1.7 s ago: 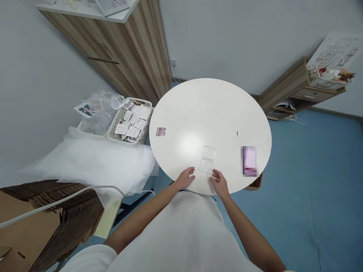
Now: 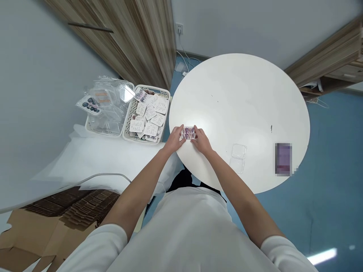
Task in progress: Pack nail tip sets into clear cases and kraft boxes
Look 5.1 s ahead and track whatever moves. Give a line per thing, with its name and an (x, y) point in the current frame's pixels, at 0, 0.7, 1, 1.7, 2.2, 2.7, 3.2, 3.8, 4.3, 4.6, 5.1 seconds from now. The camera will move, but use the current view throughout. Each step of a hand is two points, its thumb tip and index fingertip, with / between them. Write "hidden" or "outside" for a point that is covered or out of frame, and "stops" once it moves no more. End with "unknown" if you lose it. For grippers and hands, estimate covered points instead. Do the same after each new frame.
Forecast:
clear hinged plastic case: (238, 162) (238, 162) (238, 162) (238, 162) (239, 161) (241, 170) (240, 178) (246, 179) (247, 181) (244, 180) (241, 174)
card of purple nail tips: (189, 133) (241, 168) (240, 167) (237, 165) (239, 165) (241, 173) (241, 182) (246, 183) (247, 182) (245, 181) (242, 174)
left hand: (185, 139)/(184, 125) (231, 173)/(237, 160) (231, 172)/(237, 160) (229, 170)/(235, 157) (233, 170)/(232, 160) (234, 172)/(230, 166) (234, 177)/(230, 171) (236, 177)/(233, 171) (236, 176)/(234, 171) (235, 175)/(234, 171) (235, 177)/(231, 173)
right hand: (193, 140)/(194, 125) (242, 175)/(245, 161) (242, 173)/(244, 161) (239, 171)/(241, 159) (242, 172)/(242, 158) (248, 176)/(244, 164) (252, 175)/(245, 172) (258, 175)/(252, 167) (261, 180)/(253, 173) (254, 180)/(249, 167) (248, 178)/(243, 171)

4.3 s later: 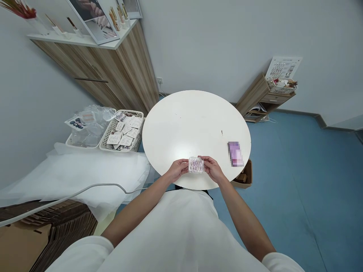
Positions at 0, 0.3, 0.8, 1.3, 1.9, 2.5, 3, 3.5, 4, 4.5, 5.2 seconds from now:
clear hinged plastic case: (196, 165) (195, 165) (194, 162) (194, 157) (189, 158) (160, 147) (155, 141) stops
card of purple nail tips: (196, 165) (195, 165) (194, 162) (195, 157) (189, 158) (159, 146) hidden hidden hidden (154, 139) (154, 139)
left hand: (190, 163)/(190, 162) (188, 163)/(190, 162) (189, 165)/(189, 166) (193, 166)/(187, 149) (189, 167)/(186, 152) (157, 153)/(155, 144) (152, 147)/(150, 139) (152, 149)/(149, 141) (153, 149)/(148, 139) (152, 161)/(145, 152) (121, 192)/(116, 187)
right hand: (205, 161)/(201, 159) (201, 163)/(200, 156) (200, 164)/(198, 162) (200, 159)/(199, 157) (195, 163)/(193, 148) (163, 153)/(161, 144) (158, 146)/(156, 139) (156, 148)/(158, 140) (157, 149)/(158, 139) (164, 160)/(165, 149) (132, 179)/(129, 175)

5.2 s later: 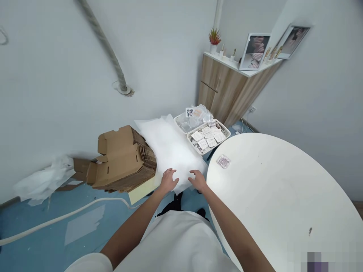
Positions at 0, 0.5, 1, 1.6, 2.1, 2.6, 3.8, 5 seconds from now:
white foam wrapping sheet: (172, 150) (172, 150) (166, 146) (174, 149) (224, 191) (251, 225) (259, 217) (254, 232)
left hand: (177, 179)/(176, 172) (176, 177)/(173, 166) (175, 177)/(173, 167) (181, 170)/(174, 159) (220, 191)/(212, 179) unknown
right hand: (189, 179)/(189, 173) (181, 161)/(184, 157) (184, 155)/(180, 154) (198, 160)/(192, 153) (255, 203)/(251, 191) (272, 250)/(273, 242) (281, 218)/(285, 211) (249, 237)/(257, 221)

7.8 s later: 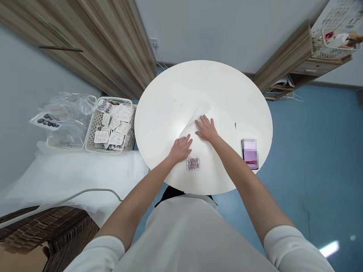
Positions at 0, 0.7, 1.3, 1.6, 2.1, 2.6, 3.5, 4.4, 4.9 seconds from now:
white foam wrapping sheet: (195, 144) (193, 145) (193, 145) (193, 145) (193, 145) (192, 149) (190, 149) (191, 153) (193, 162)
left hand: (191, 151)/(193, 140) (184, 142)/(185, 132) (182, 157)/(185, 147) (184, 182)/(190, 167) (185, 183)/(187, 170) (180, 176)/(183, 177) (181, 165)/(180, 164) (188, 176)/(191, 170) (193, 184)/(196, 178)
right hand: (196, 131)/(196, 122) (201, 175)/(199, 168) (199, 175)/(197, 168) (196, 176)/(196, 169) (202, 178)/(199, 179) (201, 184)/(202, 181) (203, 169)/(204, 173) (194, 178)/(195, 171) (199, 185)/(199, 179)

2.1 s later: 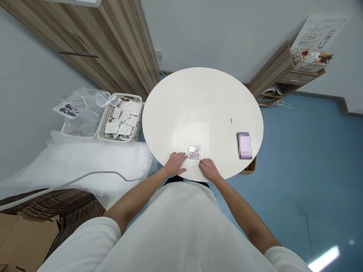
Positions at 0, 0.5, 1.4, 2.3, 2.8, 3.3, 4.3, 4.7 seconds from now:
white foam wrapping sheet: (192, 140) (193, 141) (191, 142) (192, 145) (194, 152) (193, 147) (196, 159) (198, 153)
left hand: (186, 170)/(189, 158) (182, 163)/(185, 165) (183, 153)/(182, 154) (189, 164)/(192, 158) (195, 169)/(197, 164) (191, 152)/(189, 151) (194, 174)/(196, 164) (195, 160)/(193, 160)
right hand: (202, 166)/(199, 168) (201, 171)/(202, 169) (203, 158)/(204, 162) (195, 166)/(196, 159) (200, 170)/(200, 166) (198, 148)/(198, 149) (199, 173)/(198, 163) (202, 161)/(202, 160)

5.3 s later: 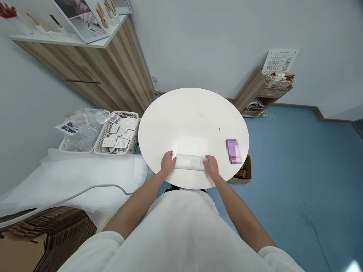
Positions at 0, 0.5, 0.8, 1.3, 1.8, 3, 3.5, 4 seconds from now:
white foam wrapping sheet: (190, 159) (193, 157) (192, 158) (189, 157) (187, 156) (183, 157) (183, 156) (184, 160)
left hand: (176, 159)/(175, 153) (191, 177)/(196, 165) (192, 177)/(196, 165) (198, 179)/(199, 165) (193, 180)/(194, 169) (183, 177)/(188, 167) (180, 170)/(184, 162) (181, 173)/(186, 161)
right hand: (205, 161)/(206, 157) (202, 163)/(209, 158) (202, 160)/(203, 159) (197, 160)/(194, 158) (197, 166)/(193, 157) (188, 166)/(186, 163) (187, 164)/(186, 161) (185, 173)/(183, 161)

